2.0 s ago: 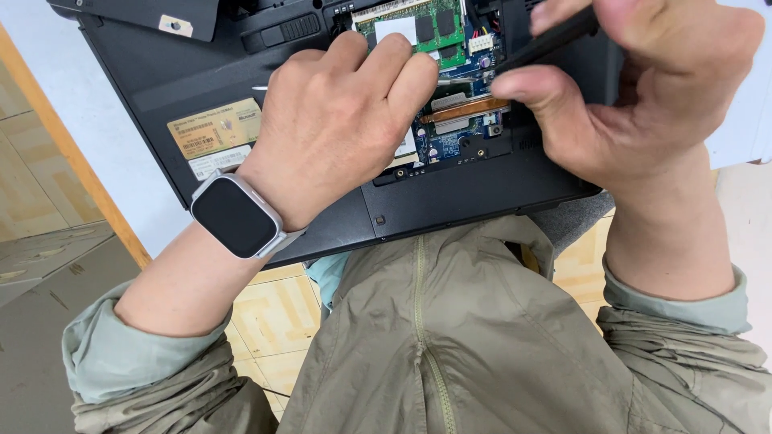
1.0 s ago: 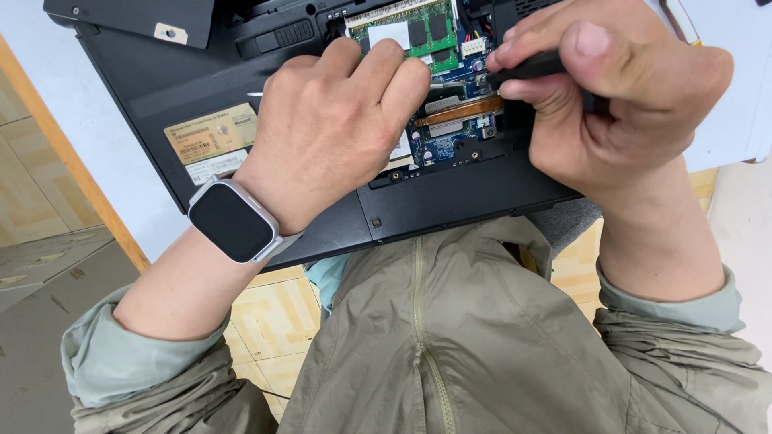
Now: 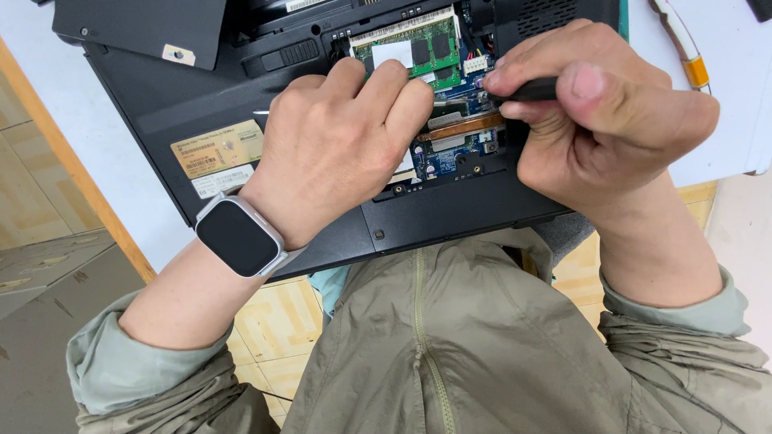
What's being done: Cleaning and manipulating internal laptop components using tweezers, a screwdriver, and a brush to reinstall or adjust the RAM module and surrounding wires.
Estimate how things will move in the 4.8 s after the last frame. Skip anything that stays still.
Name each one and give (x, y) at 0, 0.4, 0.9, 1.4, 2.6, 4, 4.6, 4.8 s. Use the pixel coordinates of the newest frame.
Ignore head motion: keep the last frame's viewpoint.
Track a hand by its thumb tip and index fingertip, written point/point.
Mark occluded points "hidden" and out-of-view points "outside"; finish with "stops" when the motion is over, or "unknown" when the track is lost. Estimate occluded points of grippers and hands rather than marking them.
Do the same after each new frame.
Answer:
black precision screwdriver: (533, 89) (538, 92) (719, 109) (724, 157) (566, 170) (542, 158) (539, 180) (538, 172)
curved metal tweezers: (362, 107) (361, 110) (356, 102) (326, 222) (302, 201) (301, 200) stops
left hand: (377, 79)/(393, 115) (375, 85)/(393, 113) (359, 95)/(382, 110) (309, 211)/(305, 225) (288, 199)/(293, 189) stops
right hand: (527, 65)/(593, 83) (527, 74)/(567, 55) (649, 96)/outside (691, 135)/outside (542, 156)/(657, 178) (511, 148)/(601, 156) (512, 160)/(590, 197) (515, 155)/(585, 173)

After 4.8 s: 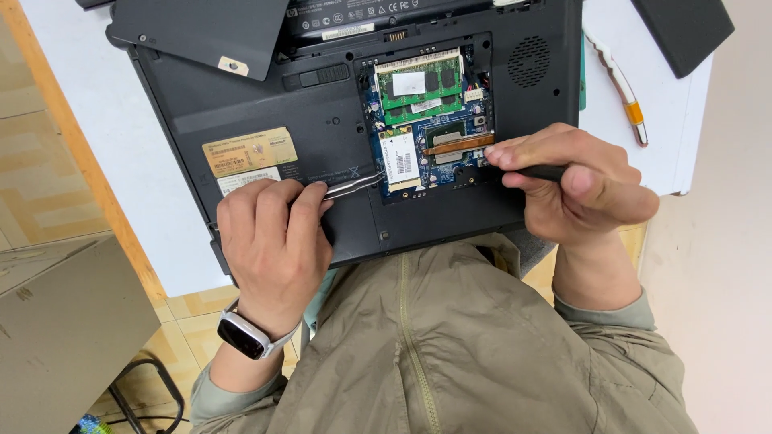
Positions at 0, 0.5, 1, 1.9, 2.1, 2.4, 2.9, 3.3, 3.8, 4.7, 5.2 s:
black precision screwdriver: (537, 172) (550, 170) hidden hidden hidden hidden hidden (520, 147) (548, 167) (539, 180) (550, 174)
left hand: (317, 193)/(320, 185) (309, 200)/(314, 193) (301, 202)/(308, 193) (305, 193)/(309, 184) stops
right hand: (514, 162)/(577, 168) (511, 170)/(580, 175) (545, 187)/(561, 214) (572, 199)/(544, 240) (542, 190)/(540, 237) (554, 177)/(533, 207) (568, 170)/(523, 193) (494, 159)/(500, 129) (501, 166)/(610, 161) (525, 167)/(583, 173) (516, 161)/(611, 161)

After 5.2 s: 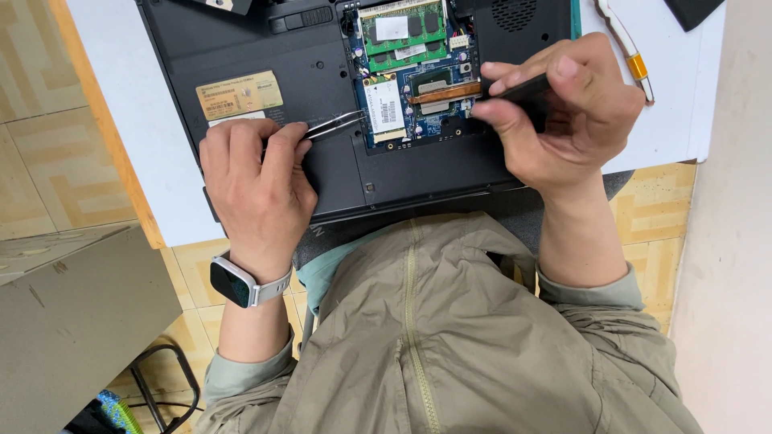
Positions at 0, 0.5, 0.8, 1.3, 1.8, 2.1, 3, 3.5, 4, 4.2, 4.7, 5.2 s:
black precision screwdriver: (519, 92) (529, 84) (529, 84) (529, 86) (522, 94) (520, 90) (526, 90) (518, 95) (521, 93) (515, 94) (534, 83) (534, 85)
left hand: (285, 131)/(297, 127) (286, 135)/(301, 132) (286, 136)/(300, 134) (288, 136)/(298, 134) (288, 138)/(299, 135) (288, 138)/(298, 135) (299, 139)/(300, 124) (303, 145)/(299, 119) (303, 146)/(299, 119) (301, 143)/(298, 117) (299, 136)/(296, 108) (307, 135)/(298, 109)
right hand: (491, 92)/(567, 53) (516, 87)/(571, 59) (517, 86)/(568, 60) (501, 92)/(568, 66) (496, 100)/(567, 64) (494, 105)/(566, 59) (498, 97)/(573, 62) (514, 97)/(567, 74) (486, 107)/(574, 76) (499, 106)/(564, 76) (513, 84)/(593, 58) (495, 97)/(593, 57)

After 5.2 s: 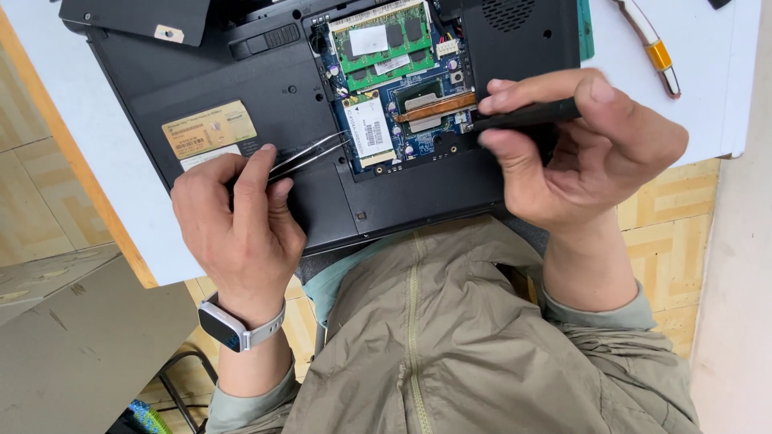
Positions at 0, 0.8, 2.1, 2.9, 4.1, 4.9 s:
black precision screwdriver: (528, 116) (534, 114) (609, 95) (662, 93) stops
curved metal tweezers: (279, 170) (274, 172) (266, 184) stops
left hand: (278, 179)/(268, 147) (275, 180)/(263, 150) (449, 135)/(448, 126) (465, 129)/(464, 164) (444, 124)/(440, 150) (429, 150)/(438, 159)
right hand: (486, 124)/(599, 89) (515, 112)/(603, 80) (592, 102)/(710, 62) (669, 90)/outside (665, 85)/outside (658, 84)/outside

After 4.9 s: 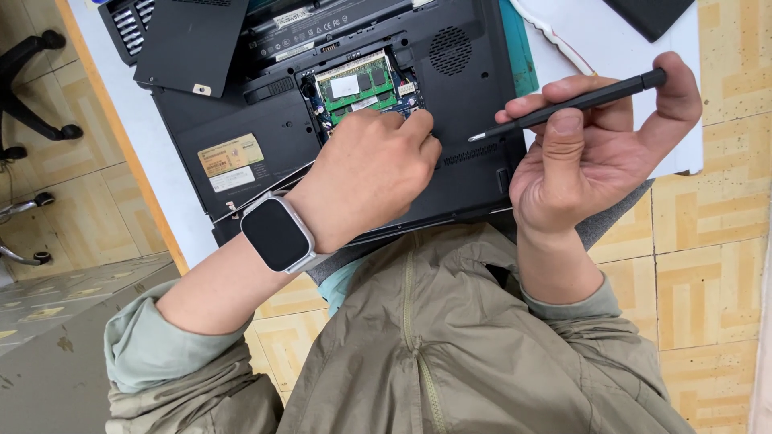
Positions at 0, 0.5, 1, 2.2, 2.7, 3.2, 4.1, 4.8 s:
black precision screwdriver: (569, 108) (569, 107) (568, 106) (473, 152) (452, 152) (459, 127) (567, 111) (574, 111)
left hand: (400, 161)/(406, 168) (428, 139)/(420, 158) (414, 139)/(420, 156) (266, 201)/(275, 205) (264, 205)/(278, 206) (349, 191)/(342, 173) (411, 139)/(421, 161) (417, 132)/(416, 152)
right hand: (570, 103)/(663, 66) (569, 103)/(662, 66) (567, 104)/(661, 67) (470, 140)/(518, 150) (464, 143)/(488, 149) (459, 130)/(503, 106) (562, 107)/(670, 79) (570, 107)/(678, 80)

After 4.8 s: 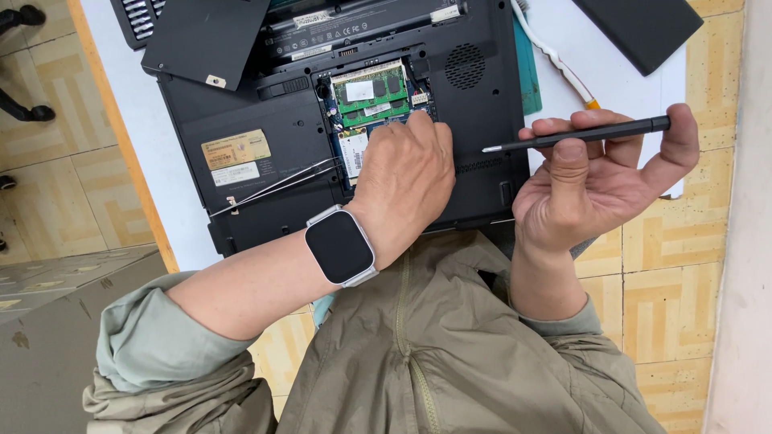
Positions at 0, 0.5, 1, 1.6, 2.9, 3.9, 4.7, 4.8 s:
black precision screwdriver: (578, 136) (575, 136) (574, 136) (571, 138) (531, 153) (471, 165) (441, 162) (449, 156)
left hand: (426, 144)/(423, 163) (412, 142)/(408, 152) (418, 159)/(422, 178) (431, 146)/(427, 169) (396, 139)/(393, 151) (329, 137)/(331, 149) (336, 134)/(330, 146) (337, 136)/(332, 146)
right hand: (575, 132)/(673, 116) (569, 135)/(667, 113) (569, 135)/(666, 112) (567, 136)/(661, 112) (516, 154)/(613, 134) (468, 160)/(510, 164) (453, 159)/(452, 150) (456, 154)/(476, 141)

